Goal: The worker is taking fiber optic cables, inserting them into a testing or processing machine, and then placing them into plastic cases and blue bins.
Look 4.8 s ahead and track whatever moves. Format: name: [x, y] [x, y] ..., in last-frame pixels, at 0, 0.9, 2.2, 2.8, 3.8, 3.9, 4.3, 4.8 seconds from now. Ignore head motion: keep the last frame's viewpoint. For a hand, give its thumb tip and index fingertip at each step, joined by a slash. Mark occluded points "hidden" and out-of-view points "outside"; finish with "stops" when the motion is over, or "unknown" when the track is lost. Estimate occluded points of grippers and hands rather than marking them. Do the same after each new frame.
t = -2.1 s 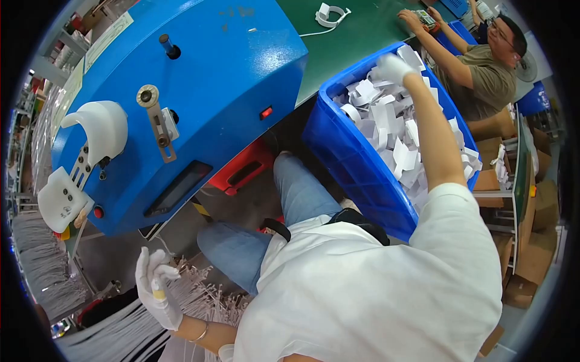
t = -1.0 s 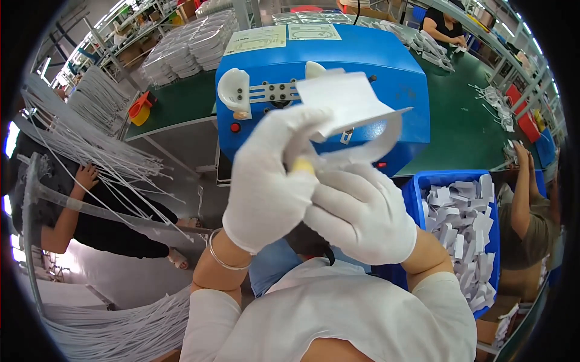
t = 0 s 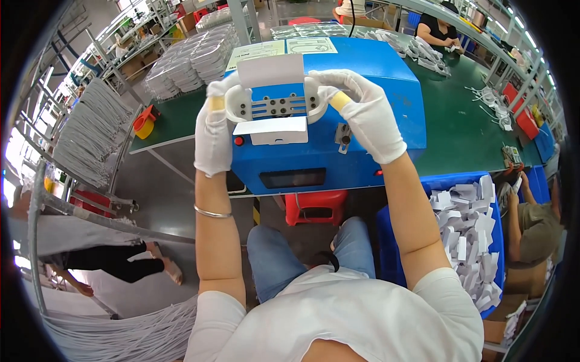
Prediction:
large bundle of white cables: [122, 337] hidden [119, 339] [122, 343] [89, 318] [86, 311] [90, 305] [119, 304]
left hand: [218, 89]/[240, 81] [281, 237]/[282, 237] [238, 300]/[234, 297] [135, 353]/[131, 357] unknown
right hand: [321, 92]/[314, 78] [336, 250]/[335, 249] [340, 230]/[338, 234] [341, 226]/[340, 228] [52, 309]/[49, 308] [47, 296]/[45, 299] [43, 169]/[49, 158] [180, 290]/[159, 258]

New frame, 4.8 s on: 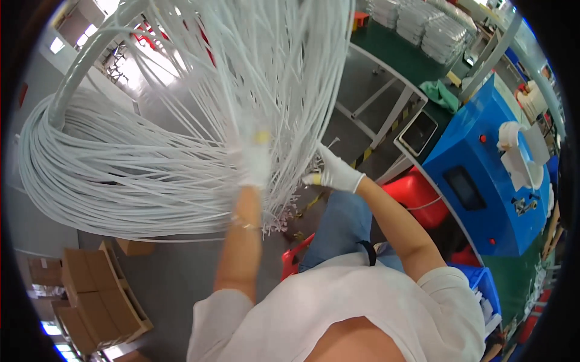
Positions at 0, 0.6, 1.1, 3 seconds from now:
large bundle of white cables: [199, 122] [211, 163] [209, 148] [224, 183]
left hand: [271, 124]/[240, 108] [274, 161]/[263, 153] [285, 220]/[278, 219] [188, 293]/[188, 288]
right hand: [313, 173]/[319, 129] [284, 158]/[278, 128] [296, 209]/[301, 204] [355, 150]/[356, 149]

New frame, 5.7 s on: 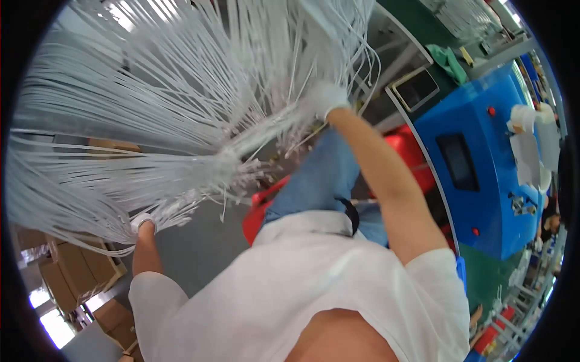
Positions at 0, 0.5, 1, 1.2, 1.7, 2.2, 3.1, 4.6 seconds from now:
large bundle of white cables: [195, 109] [175, 135] [182, 129] [178, 131] [196, 114] [198, 90] [208, 114] [207, 120]
left hand: [171, 210]/[175, 210] [176, 248]/[179, 245] [181, 229]/[179, 226] [224, 192]/[219, 187] [168, 119]/[165, 115] [256, 184]/[257, 178] [200, 213]/[206, 215] [252, 242]/[249, 236]
right hand: [316, 104]/[320, 101] [319, 93]/[319, 91] [328, 103]/[330, 101] [305, 149]/[298, 135] [331, 101]/[331, 98] [264, 189]/[265, 189] [300, 138]/[300, 137] [354, 104]/[355, 80]

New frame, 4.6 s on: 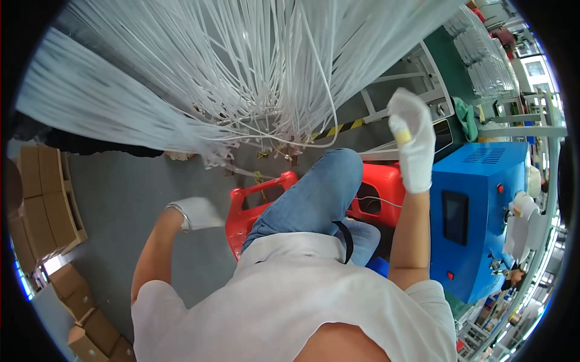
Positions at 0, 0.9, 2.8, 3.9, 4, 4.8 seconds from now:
large bundle of white cables: [231, 68] [232, 98] outside [214, 33] [220, 58] [227, 94]
left hand: [218, 222]/[215, 215] [170, 82]/[170, 71] unknown
right hand: [392, 116]/[399, 95] [408, 90]/[406, 83] unknown

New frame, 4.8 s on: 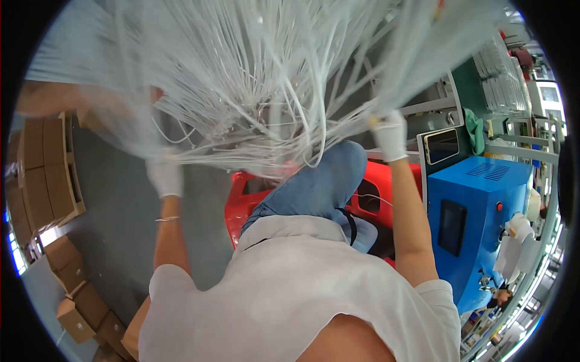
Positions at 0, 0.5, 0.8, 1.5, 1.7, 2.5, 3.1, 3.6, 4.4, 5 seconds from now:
large bundle of white cables: [249, 72] [226, 82] [213, 98] [213, 89] [215, 84] [204, 84] outside hidden [194, 4] [184, 42]
left hand: [201, 155]/[203, 152] [256, 168]/[254, 169] [279, 173]/[281, 164] [239, 156]/[233, 160] [210, 147]/[206, 149] [194, 165]/[188, 161] [240, 25]/outside unknown
right hand: [366, 119]/[370, 114] [303, 193]/[316, 172] [271, 176]/[269, 157] [302, 144]/[303, 142] [331, 123]/[328, 122] [304, 157]/[303, 153] [496, 31]/[464, 13] unknown

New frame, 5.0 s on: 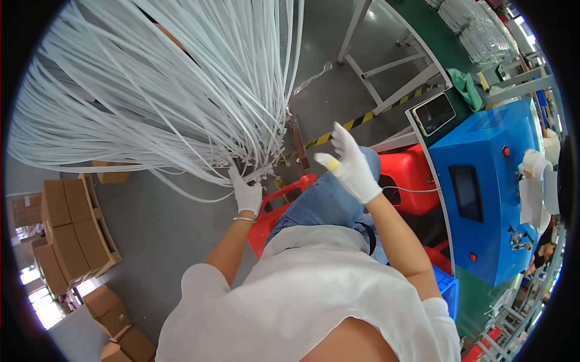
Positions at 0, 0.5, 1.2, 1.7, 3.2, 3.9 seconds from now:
large bundle of white cables: [168, 95] [166, 96] [169, 82] [170, 84] [169, 35] [183, 32]
left hand: [259, 181]/[236, 161] [187, 204]/[175, 205] [271, 163]/[265, 150] [225, 148]/[223, 148] unknown
right hand: [317, 156]/[337, 125] [321, 99]/[320, 100] [337, 131]/[334, 128] [364, 126]/[362, 125] [404, 229]/[402, 223] [398, 223]/[396, 216]

